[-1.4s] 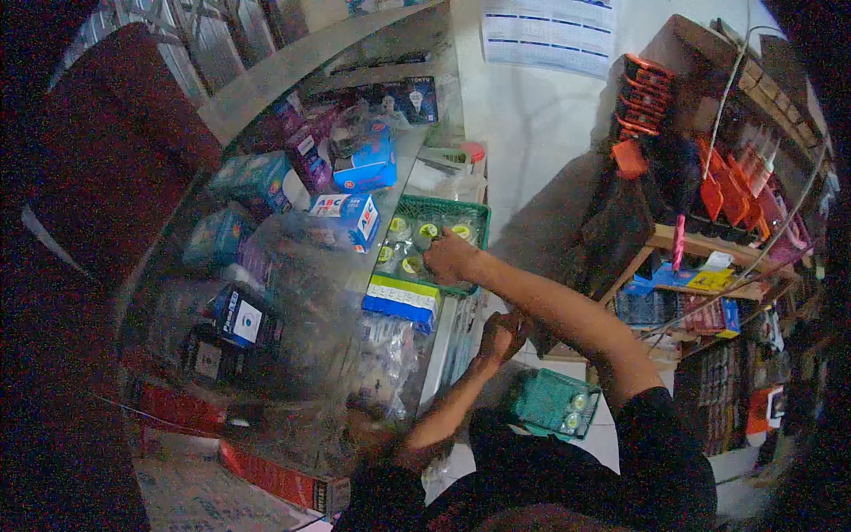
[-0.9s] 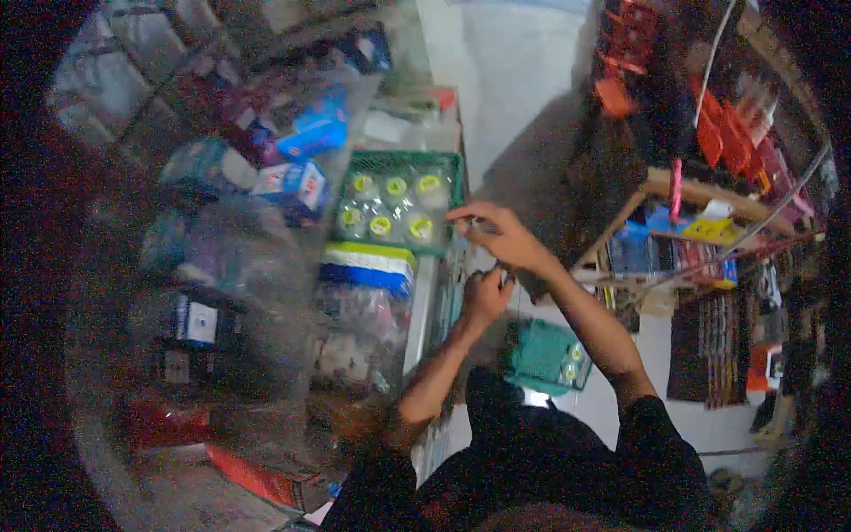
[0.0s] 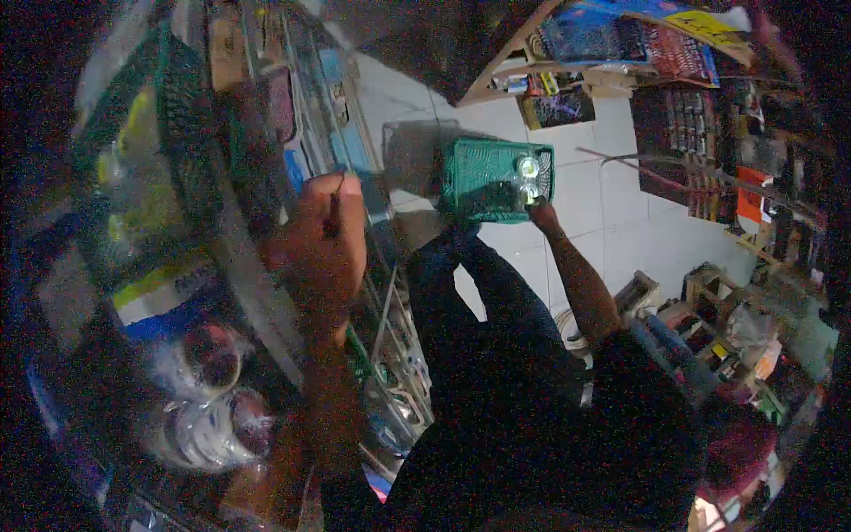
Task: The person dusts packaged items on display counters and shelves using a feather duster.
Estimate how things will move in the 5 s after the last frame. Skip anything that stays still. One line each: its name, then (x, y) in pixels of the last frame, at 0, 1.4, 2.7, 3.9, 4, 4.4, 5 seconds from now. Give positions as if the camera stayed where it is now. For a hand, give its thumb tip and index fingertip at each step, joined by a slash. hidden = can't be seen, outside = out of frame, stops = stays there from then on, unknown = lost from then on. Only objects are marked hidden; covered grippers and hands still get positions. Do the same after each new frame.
clear wrapped roll with yellow label: (528, 194) (537, 176) (437, 171) (442, 229) (437, 228) (438, 223) (439, 249)
left hand: (351, 184)/(346, 187) (392, 133)/(386, 149) (435, 158)/(431, 136) (446, 221)/(449, 194) (448, 224)/(448, 196) (446, 220)/(445, 196) (453, 244)/(454, 208)
right hand: (523, 209)/(527, 198) (530, 189)/(542, 189) (467, 178)/(476, 164) (476, 185)/(468, 174) (469, 181)/(464, 175) (472, 179)/(466, 175) (439, 210)/(441, 195)

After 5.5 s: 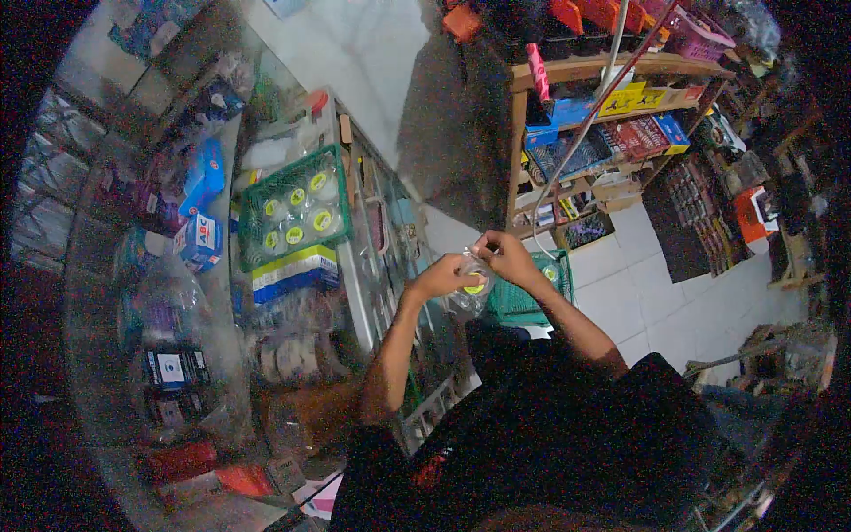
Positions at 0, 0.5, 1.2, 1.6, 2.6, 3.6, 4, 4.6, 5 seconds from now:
clear wrapped roll with yellow label: (472, 282) (464, 264) (461, 255) (414, 233) (405, 216) (395, 221) (394, 218) (402, 233) (402, 220)
black feather duster with pink handle: (533, 35) (533, 35) (475, 42) (442, 172) (438, 266) (456, 252) (444, 257) (458, 241) (448, 269)
left hand: (481, 285)/(482, 267) (469, 256)/(465, 232) (463, 246)/(456, 226) (402, 227)/(410, 220) (371, 220)/(401, 198) (363, 220)/(396, 201) (366, 219)/(401, 202) (367, 221)/(404, 205) (371, 220)/(411, 205)
right hand: (475, 250)/(480, 250) (566, 108)/(546, 109) (507, 182)/(505, 145) (533, 264)/(535, 260) (517, 298)/(519, 296) (540, 286)/(547, 298) (534, 286)/(543, 298) (537, 284)/(547, 297) (532, 293)/(540, 306)

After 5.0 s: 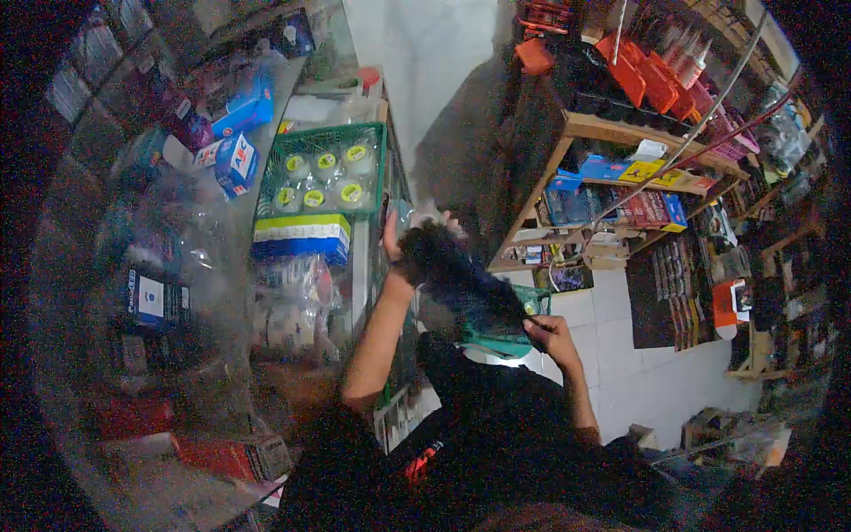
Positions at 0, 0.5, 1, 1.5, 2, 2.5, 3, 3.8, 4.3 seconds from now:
black feather duster with pink handle: (465, 279) (471, 281) (483, 273) (490, 271) (490, 273) (490, 273) (499, 264) (481, 275) (469, 286)
right hand: (526, 323)/(531, 337) (531, 327)/(537, 342) (539, 326)/(542, 341) (541, 324)/(550, 341) (542, 323)/(552, 340) (546, 323)/(555, 339) (550, 319)/(560, 335) (543, 317)/(552, 334) (535, 320)/(544, 336)

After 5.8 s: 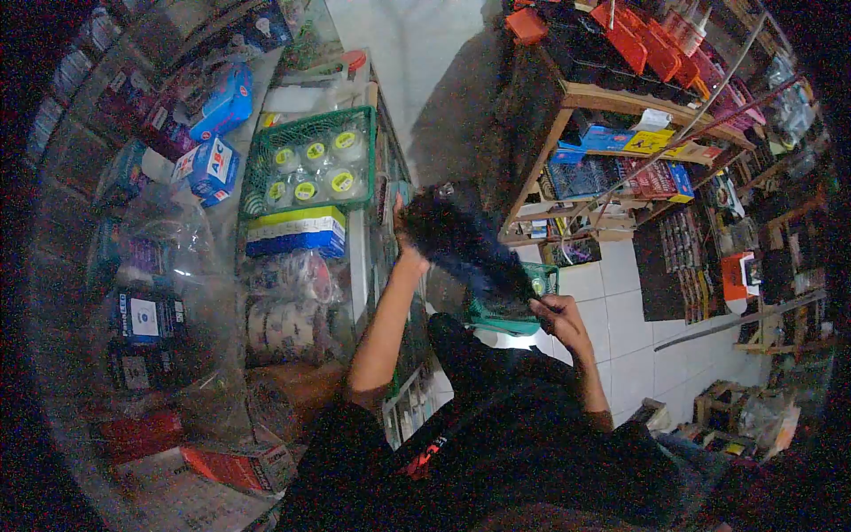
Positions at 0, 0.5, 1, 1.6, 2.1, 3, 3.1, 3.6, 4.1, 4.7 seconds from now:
black feather duster with pink handle: (469, 251) (473, 247) (467, 255) (482, 240) (482, 240) (478, 252) (488, 238) (506, 229) (485, 240) (478, 242)
right hand: (534, 302)/(541, 320) (534, 301)/(542, 320) (529, 301)/(535, 319) (537, 296)/(546, 317) (538, 296)/(547, 316) (545, 293)/(556, 313) (543, 293)/(555, 313) (548, 288)/(545, 300) (542, 293)/(540, 305) (537, 298)/(547, 317)

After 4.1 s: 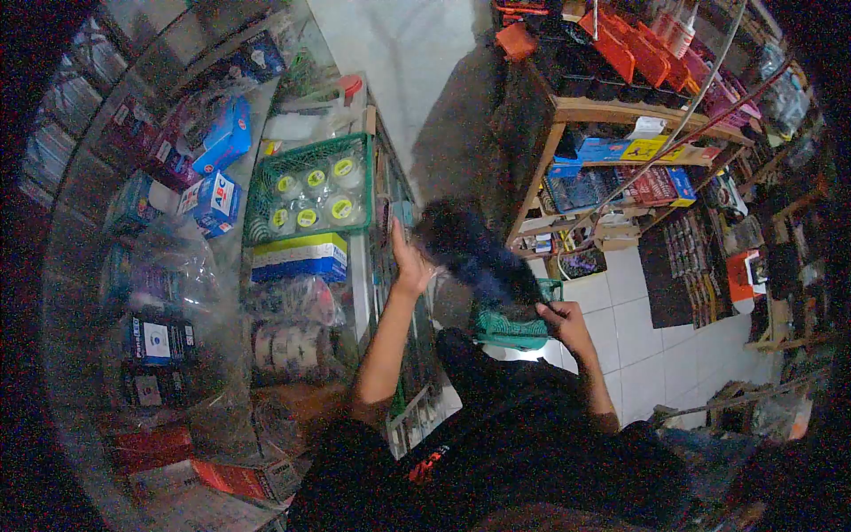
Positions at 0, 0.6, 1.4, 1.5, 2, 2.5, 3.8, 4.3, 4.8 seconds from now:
clear wrapped roll with yellow label: (425, 246) (424, 243) (423, 239) (432, 233) (432, 225) hidden hidden hidden hidden
black feather duster with pink handle: (481, 259) (474, 261) (482, 263) (507, 245) (497, 247) (471, 263) stops
left hand: (393, 218)/(437, 210) (396, 218)/(438, 214) (410, 225)/(430, 218) (420, 225)/(432, 217) (418, 228)/(427, 218) (416, 226)/(433, 217) (398, 215)/(436, 210) (408, 221)/(434, 215) (411, 221)/(436, 216)

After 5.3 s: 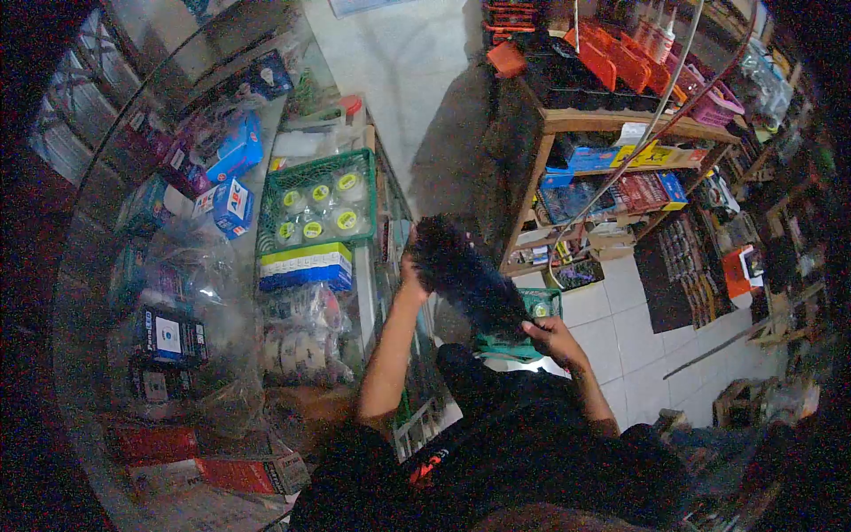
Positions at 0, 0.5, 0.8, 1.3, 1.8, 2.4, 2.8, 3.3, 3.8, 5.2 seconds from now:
clear wrapped roll with yellow label: hidden hidden hidden (435, 246) (430, 246) (430, 246) (426, 245) (421, 245) (415, 244) (432, 243)
black feather duster with pink handle: (468, 277) (471, 272) (472, 275) (495, 257) (489, 262) (478, 262) (473, 269) (467, 271) (475, 270) (488, 261)
left hand: (412, 225)/(445, 219) (411, 227)/(445, 227) (409, 230)/(448, 221) (408, 229)/(447, 229) (402, 228)/(437, 229) (406, 225)/(437, 224) (411, 220)/(436, 220) (405, 223)/(439, 218) (389, 224)/(431, 216) (435, 248)/(426, 227)

